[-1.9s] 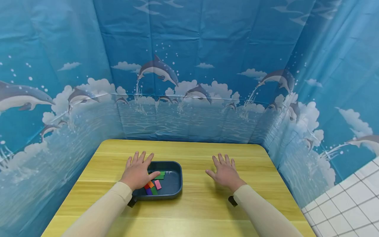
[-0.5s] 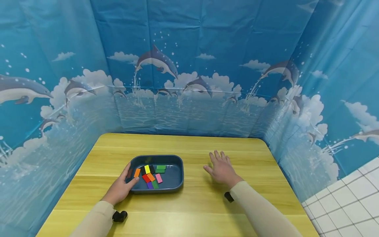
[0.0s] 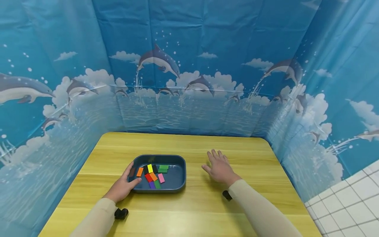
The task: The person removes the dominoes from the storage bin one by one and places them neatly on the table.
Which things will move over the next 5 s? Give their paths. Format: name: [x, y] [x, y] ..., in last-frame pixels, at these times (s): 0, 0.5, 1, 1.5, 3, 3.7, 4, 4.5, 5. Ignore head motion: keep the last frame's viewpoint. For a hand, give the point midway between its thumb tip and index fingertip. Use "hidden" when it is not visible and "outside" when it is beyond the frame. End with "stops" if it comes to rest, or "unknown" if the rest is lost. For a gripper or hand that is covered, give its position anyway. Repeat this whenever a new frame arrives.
pink domino: [161, 178] [161, 178] [161, 178] [161, 178] [160, 175] [196, 155] [200, 160] stops
right hand: [210, 158] [184, 155] [164, 166] [164, 172] [167, 177] [199, 156] [205, 161] [201, 157] [167, 159]

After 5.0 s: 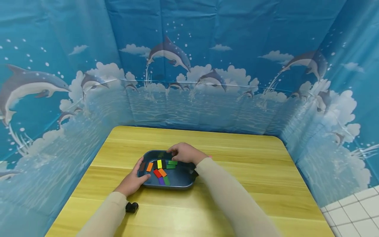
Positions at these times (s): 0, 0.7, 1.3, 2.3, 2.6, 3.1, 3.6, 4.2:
black domino: [164, 164] [164, 164] [164, 164] [206, 147] [217, 156] [215, 159] stops
right hand: [176, 156] [169, 165] [169, 166] [210, 148] [222, 156] [221, 161] stops

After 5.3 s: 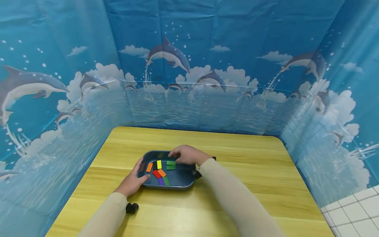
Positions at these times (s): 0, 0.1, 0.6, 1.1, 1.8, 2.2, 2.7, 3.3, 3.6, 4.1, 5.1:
dark green domino: [171, 163] [171, 163] hidden hidden [175, 157] [210, 152] [220, 159] stops
right hand: [179, 159] [176, 161] [177, 167] [177, 169] [181, 158] [215, 152] [226, 160] [225, 161] [225, 161] [225, 161] [179, 158]

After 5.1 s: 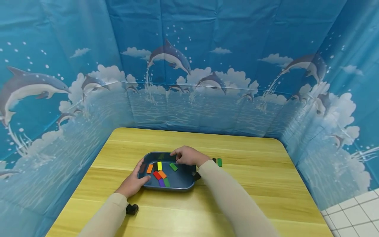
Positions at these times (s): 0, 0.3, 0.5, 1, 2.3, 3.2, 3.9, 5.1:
light green domino: [174, 167] [174, 167] [174, 167] [173, 168] [218, 150] [226, 162] stops
right hand: [179, 159] [178, 163] [179, 165] [177, 169] [223, 150] [231, 162] [230, 163] [168, 160]

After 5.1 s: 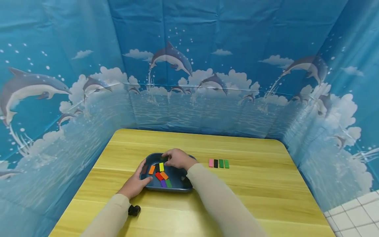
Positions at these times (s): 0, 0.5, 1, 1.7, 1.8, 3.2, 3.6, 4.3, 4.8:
yellow domino: [162, 167] [162, 167] [162, 168] [162, 168] [162, 168] [226, 151] [236, 162] [232, 164] [232, 164]
right hand: [169, 161] [167, 168] [167, 168] [168, 168] [168, 168] [231, 152] [242, 163] [239, 164] [239, 165]

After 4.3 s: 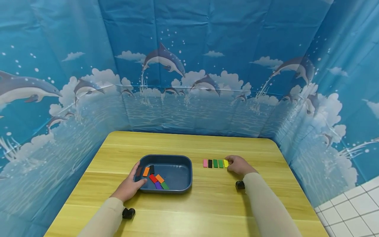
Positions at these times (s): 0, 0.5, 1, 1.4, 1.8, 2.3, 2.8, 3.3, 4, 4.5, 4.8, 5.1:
orange domino: [160, 178] [160, 178] [160, 178] [160, 178] [160, 178] [160, 178] [159, 179] [159, 178] [191, 151] [207, 167] [207, 172] [205, 173]
right hand: [233, 164] [233, 164] [213, 149] [174, 158] [164, 171] [167, 178] [166, 179] [165, 178] [196, 153] [214, 167] [213, 172] [212, 174]

